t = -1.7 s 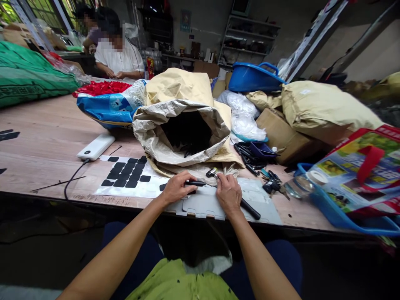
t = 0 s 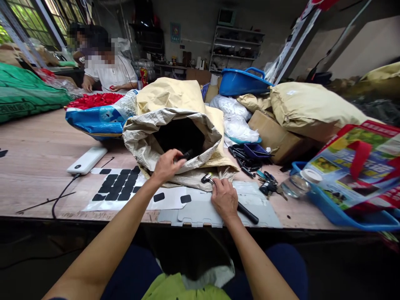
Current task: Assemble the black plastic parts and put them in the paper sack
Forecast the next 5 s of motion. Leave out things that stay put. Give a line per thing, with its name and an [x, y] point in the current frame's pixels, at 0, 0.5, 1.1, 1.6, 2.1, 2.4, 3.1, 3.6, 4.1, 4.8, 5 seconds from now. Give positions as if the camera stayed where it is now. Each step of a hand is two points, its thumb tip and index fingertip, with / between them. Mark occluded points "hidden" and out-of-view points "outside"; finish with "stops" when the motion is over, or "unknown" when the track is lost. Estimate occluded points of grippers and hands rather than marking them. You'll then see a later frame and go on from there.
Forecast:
small hammer with black handle: [230, 200] [230, 199] [210, 211] [217, 205] [226, 197] [227, 197] [227, 198] [227, 197] [227, 198] [227, 198] [218, 204]
black plastic part: [184, 156] [189, 189] [185, 188] [189, 189] [189, 192] [189, 192] hidden hidden hidden hidden hidden
black plastic part: hidden hidden hidden hidden hidden hidden hidden hidden [182, 154] [187, 191] [187, 190]
left hand: [178, 162]/[177, 159] [183, 194]/[183, 189] [183, 195]/[182, 192] [182, 195]/[183, 190] [182, 199]/[182, 191] [184, 197]/[182, 192] [182, 242]/[186, 233] [188, 199]/[191, 201] [177, 160]/[174, 158] [183, 195]/[182, 191] [181, 194]/[182, 190]
right hand: [209, 187]/[208, 181] [211, 186]/[207, 180] [192, 195]/[187, 187] [200, 191]/[196, 183] [207, 184]/[205, 180] [207, 185]/[205, 180] [207, 185]/[205, 180] [207, 185]/[205, 180] [207, 185]/[205, 181] [207, 183]/[204, 179] [200, 189]/[197, 180]

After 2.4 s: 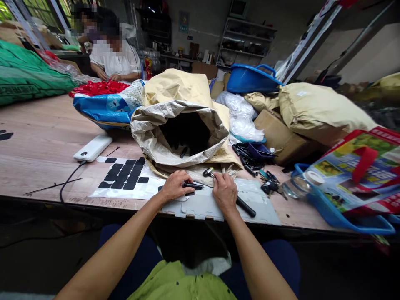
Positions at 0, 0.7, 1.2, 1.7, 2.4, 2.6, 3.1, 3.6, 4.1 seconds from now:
small hammer with black handle: [229, 193] [229, 194] [229, 194] [229, 194] [230, 194] [222, 199] [217, 205] [227, 198] [230, 195]
black plastic part: hidden hidden hidden [188, 148] [191, 185] stops
left hand: [188, 190]/[186, 185] [182, 233]/[186, 224] [195, 192]/[197, 194] [183, 154]/[180, 152] [186, 188]/[186, 184] stops
right hand: [210, 180]/[209, 175] [210, 180]/[209, 175] [210, 180]/[209, 176] [210, 180]/[209, 176] [211, 179]/[208, 174] [205, 184]/[202, 175] [200, 189]/[195, 180] [209, 182]/[206, 174] [211, 181]/[209, 176]

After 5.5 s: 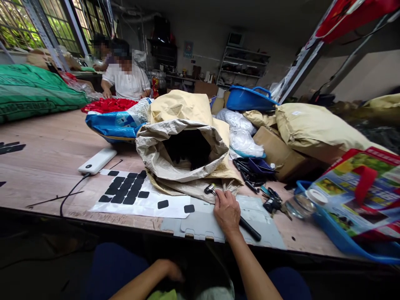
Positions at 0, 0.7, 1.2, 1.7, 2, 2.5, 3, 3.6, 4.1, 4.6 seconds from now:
small hammer with black handle: [233, 213] [233, 213] [232, 214] [233, 212] [220, 219] [218, 222] [231, 215] [232, 212] stops
black plastic part: hidden hidden [198, 192] [193, 200] [193, 200] [192, 200] [194, 201] [194, 201] [200, 299] hidden
left hand: [181, 290]/[183, 277] [189, 167]/[185, 168] [190, 194]/[190, 190] [186, 204]/[187, 199] [186, 205]/[187, 199] [185, 204]/[187, 200] [185, 205]/[187, 200] [188, 205]/[188, 200] [187, 299]/[193, 284] unknown
right hand: [212, 198]/[210, 191] [212, 198]/[210, 192] [212, 198]/[210, 192] [214, 196]/[211, 190] [204, 200]/[200, 192] [200, 205]/[195, 194] [212, 197]/[207, 189] [212, 197]/[210, 191] stops

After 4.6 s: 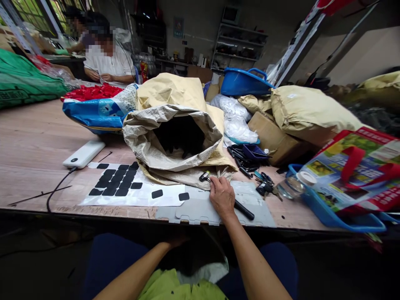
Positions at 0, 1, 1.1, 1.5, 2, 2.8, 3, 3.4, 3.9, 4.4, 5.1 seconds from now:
small hammer with black handle: [227, 197] [227, 197] [226, 198] [226, 197] [211, 210] [213, 212] [222, 202] [225, 198] stops
black plastic part: hidden [185, 153] [188, 175] [188, 190] [185, 189] [185, 188] [188, 189] [188, 188] [188, 189] hidden hidden
right hand: [207, 184]/[205, 179] [207, 185]/[205, 179] [207, 185]/[205, 179] [207, 184]/[205, 179] [195, 193]/[190, 185] [196, 196]/[191, 186] [204, 186]/[200, 178] [205, 185]/[203, 180] stops

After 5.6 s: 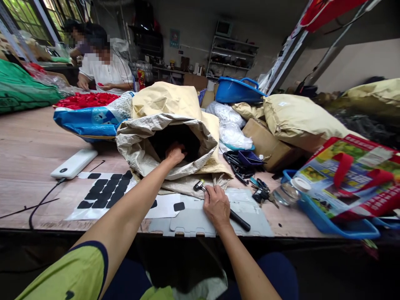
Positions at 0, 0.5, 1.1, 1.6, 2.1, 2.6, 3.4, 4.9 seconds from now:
small hammer with black handle: [222, 207] [222, 207] [210, 219] [206, 221] [219, 211] [220, 207] stops
left hand: [180, 153]/[179, 150] [178, 204]/[177, 200] [176, 205]/[176, 200] [176, 205]/[174, 202] [174, 207]/[175, 201] [176, 208]/[176, 201] [175, 255]/[181, 247] [178, 204]/[176, 199]
right hand: [202, 194]/[200, 188] [201, 193]/[200, 187] [191, 201]/[187, 194] [186, 205]/[181, 194] [199, 194]/[196, 186] stops

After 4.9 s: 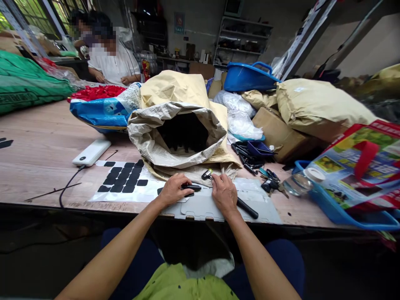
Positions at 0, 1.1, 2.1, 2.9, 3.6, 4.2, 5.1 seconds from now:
small hammer with black handle: [230, 195] [219, 205] [233, 197] stops
black plastic part: [191, 187] [190, 185] [190, 187] [202, 263] hidden hidden hidden
left hand: [187, 191]/[185, 187] [185, 190]/[186, 186] [186, 193]/[187, 186] [191, 274]/[200, 265] [187, 272]/[193, 267] [181, 150]/[178, 144] [185, 190]/[186, 186]
right hand: [209, 182]/[206, 176] [200, 191]/[196, 182] [212, 184]/[210, 177] stops

